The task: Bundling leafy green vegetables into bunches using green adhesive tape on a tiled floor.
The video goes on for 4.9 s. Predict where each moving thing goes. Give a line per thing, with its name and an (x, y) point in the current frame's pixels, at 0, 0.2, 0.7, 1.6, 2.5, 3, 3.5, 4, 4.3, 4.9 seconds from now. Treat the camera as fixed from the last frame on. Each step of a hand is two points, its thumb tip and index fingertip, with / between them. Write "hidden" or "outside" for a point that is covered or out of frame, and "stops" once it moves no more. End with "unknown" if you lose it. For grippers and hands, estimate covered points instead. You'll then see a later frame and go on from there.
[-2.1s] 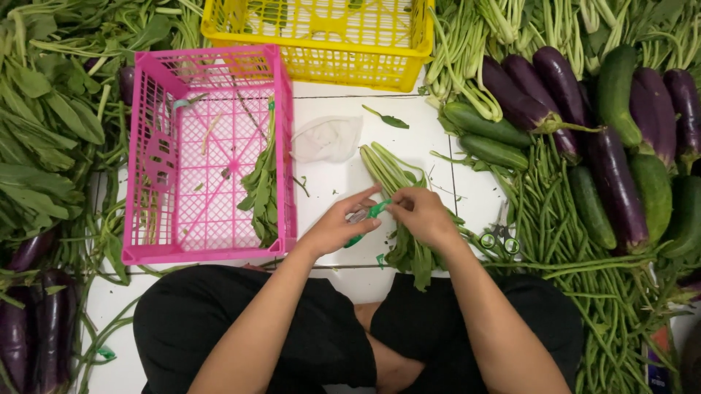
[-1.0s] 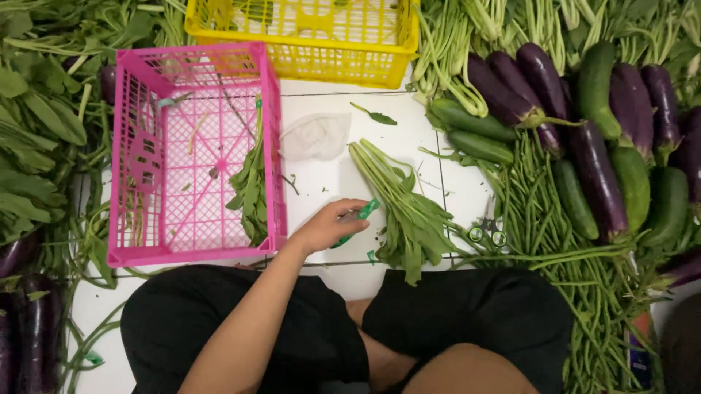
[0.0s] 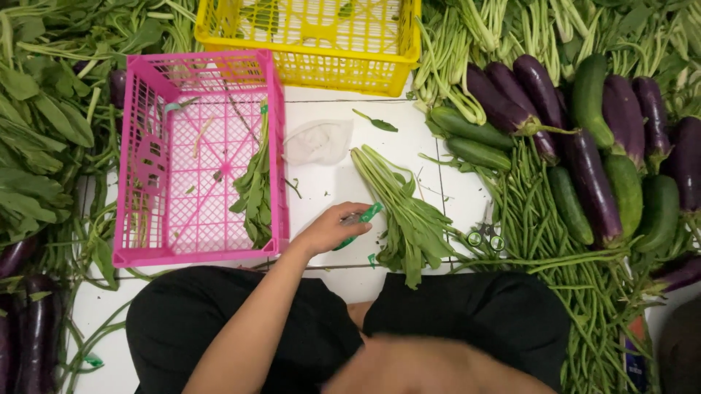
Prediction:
left hand: (367, 228)/(370, 213) (368, 229)/(369, 212) (373, 227)/(371, 210) (372, 232)/(374, 207) (368, 232)/(368, 209) (367, 239)/(366, 220) (368, 246)/(376, 209) (369, 247)/(377, 206) (370, 253)/(380, 208) (369, 255)/(379, 207)

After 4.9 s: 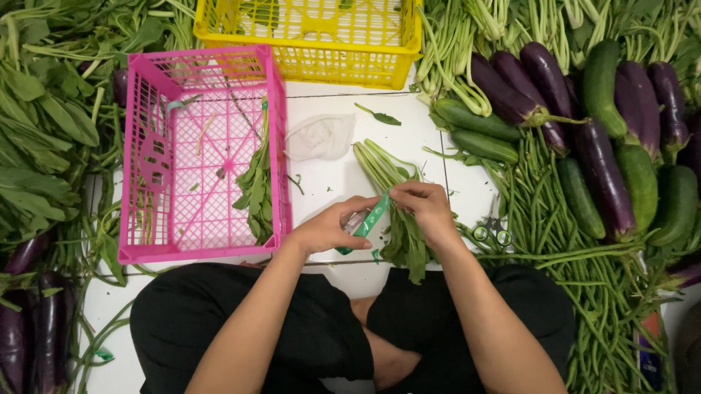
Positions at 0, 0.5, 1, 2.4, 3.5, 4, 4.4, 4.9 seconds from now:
scissors with black and green handles: (493, 224) (493, 224) (493, 224) (495, 223) (403, 234) stops
right hand: (393, 191)/(389, 190) (393, 192)/(389, 192) (393, 192)/(389, 192) (494, 225)/(502, 223) (400, 254)/(400, 232) stops

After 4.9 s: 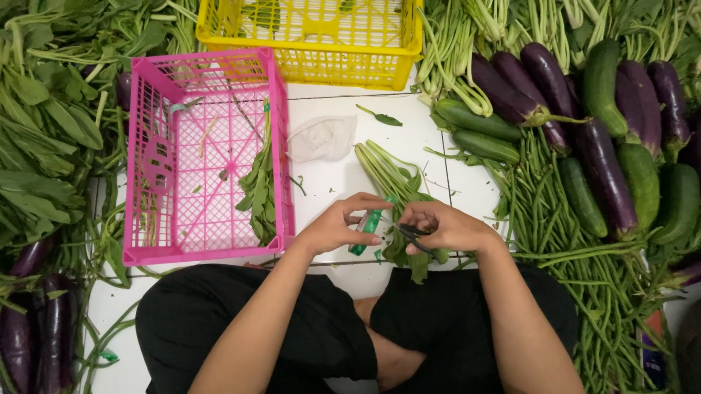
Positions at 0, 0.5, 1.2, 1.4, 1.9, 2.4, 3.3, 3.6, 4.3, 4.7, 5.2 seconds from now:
roll of green tape: (363, 232) (363, 231) (371, 229) (372, 229) (366, 230) (361, 229) (365, 220) (345, 228) (325, 238) stops
scissors with black and green handles: (406, 230) (408, 231) (407, 227) (407, 227) (420, 225) (482, 191) (471, 198) stops
bunch of leafy greens: (404, 204) (404, 204) (404, 204) (404, 204) (404, 204) (404, 204) (404, 204) (404, 204) (404, 204) (395, 213) (377, 207)
strip of green tape: hidden hidden hidden hidden (379, 192) (383, 193) (393, 185) (415, 168) (398, 138) (389, 137) (401, 139)
left hand: (380, 243)/(389, 199) (383, 244)/(390, 190) (386, 246)/(390, 189) (387, 245)/(390, 188) (384, 242)/(385, 182) (382, 245)/(380, 175) (383, 247)/(381, 177) (358, 246)/(363, 204) (354, 215)/(359, 204) (355, 216)/(360, 204) (347, 180)/(344, 164)
right hand: (406, 251)/(404, 232) (407, 251)/(404, 235) (406, 248)/(404, 228) (406, 248)/(404, 228) (422, 243)/(417, 221) (486, 191)/(485, 195) (402, 179)/(402, 179) (426, 165)/(422, 162) (376, 190)/(404, 140) (377, 188)/(395, 140) (383, 186)/(405, 139)

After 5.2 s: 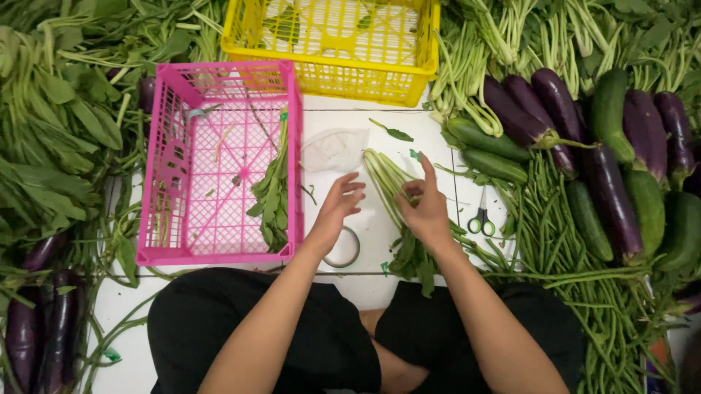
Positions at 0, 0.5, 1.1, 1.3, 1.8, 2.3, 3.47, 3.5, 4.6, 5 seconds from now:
bunch of leafy greens: (406, 220) (371, 235) (383, 236) (383, 232) (374, 230) (373, 230) (386, 234) (386, 234) (391, 239) (386, 238)
strip of green tape: (415, 155) (404, 170) (422, 160) (412, 165) (433, 152) (400, 172) (410, 167) (409, 169) (411, 177) (380, 197)
left hand: (363, 193)/(359, 178) (341, 184)/(364, 170) (344, 187)/(373, 176) (346, 187)/(375, 176) (341, 184)/(366, 171) (331, 180)/(358, 180) (390, 224)/(390, 191) (390, 223)/(390, 191) (384, 209)/(386, 206) (384, 210)/(388, 202)
right hand: (396, 200)/(419, 156) (388, 213)/(421, 169) (409, 194)/(432, 156) (414, 196)/(422, 161) (409, 191)/(439, 153) (385, 215)/(409, 172) (387, 202)/(426, 169) (386, 202)/(426, 169) (412, 184)/(413, 177) (394, 194)/(386, 192)

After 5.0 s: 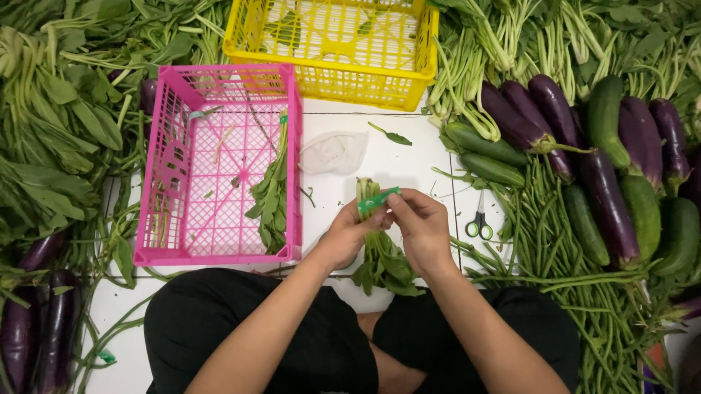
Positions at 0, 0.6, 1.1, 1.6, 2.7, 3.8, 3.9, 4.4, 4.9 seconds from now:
bunch of leafy greens: (380, 239) (378, 239) (376, 235) (379, 235) (376, 237) (373, 233) (370, 229) (365, 238) (368, 236)
strip of green tape: (378, 199) (369, 197) (369, 197) (369, 197) (363, 203) (353, 186) (345, 179) (343, 178) (349, 172)
left hand: (382, 212)/(385, 204) (374, 225)/(384, 197) (353, 190)/(384, 192) (348, 192)/(379, 192) (346, 194)/(382, 180) (340, 186)/(368, 182) (333, 181)/(359, 178) (330, 177)/(356, 178) (334, 176)/(369, 165)
right hand: (391, 196)/(383, 193) (381, 199)/(377, 195) (376, 202)/(374, 197) (378, 198)/(382, 194) (378, 200)/(382, 195) (392, 189)/(377, 201) (376, 201)/(365, 213) (367, 240)/(356, 235) (373, 234)/(358, 229)

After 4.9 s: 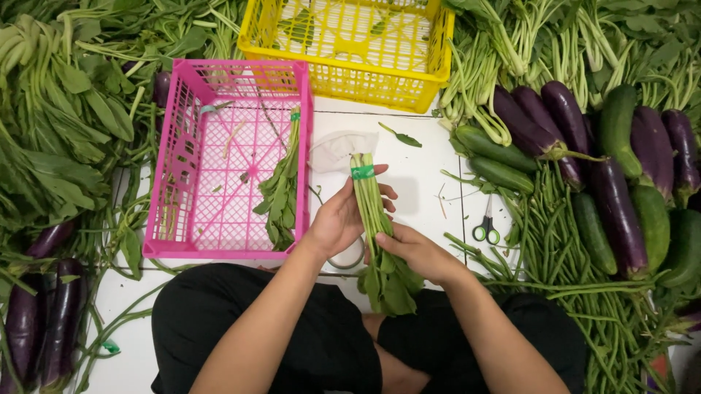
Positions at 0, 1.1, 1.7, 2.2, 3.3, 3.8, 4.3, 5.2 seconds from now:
bunch of leafy greens: (379, 236) (290, 175) (249, 174) (263, 172) (281, 187) (280, 186) (268, 175) (261, 185)
strip of green tape: (363, 172) (299, 76) (244, 82) (251, 101) (275, 114) (273, 114) (265, 106) (288, 118)
left hand: (348, 175)/(384, 166) (288, 149)/(286, 136) (238, 141)/(243, 140) (249, 162)/(250, 147) (274, 186)/(273, 178) (277, 186)/(273, 183) (275, 170)/(267, 155) (298, 183)/(296, 147)
right hand: (384, 235)/(367, 228) (296, 139)/(289, 147) (248, 133)/(257, 131) (261, 145)/(272, 137) (279, 160)/(283, 149) (278, 158)/(284, 144) (257, 157)/(267, 140) (446, 225)/(441, 210)

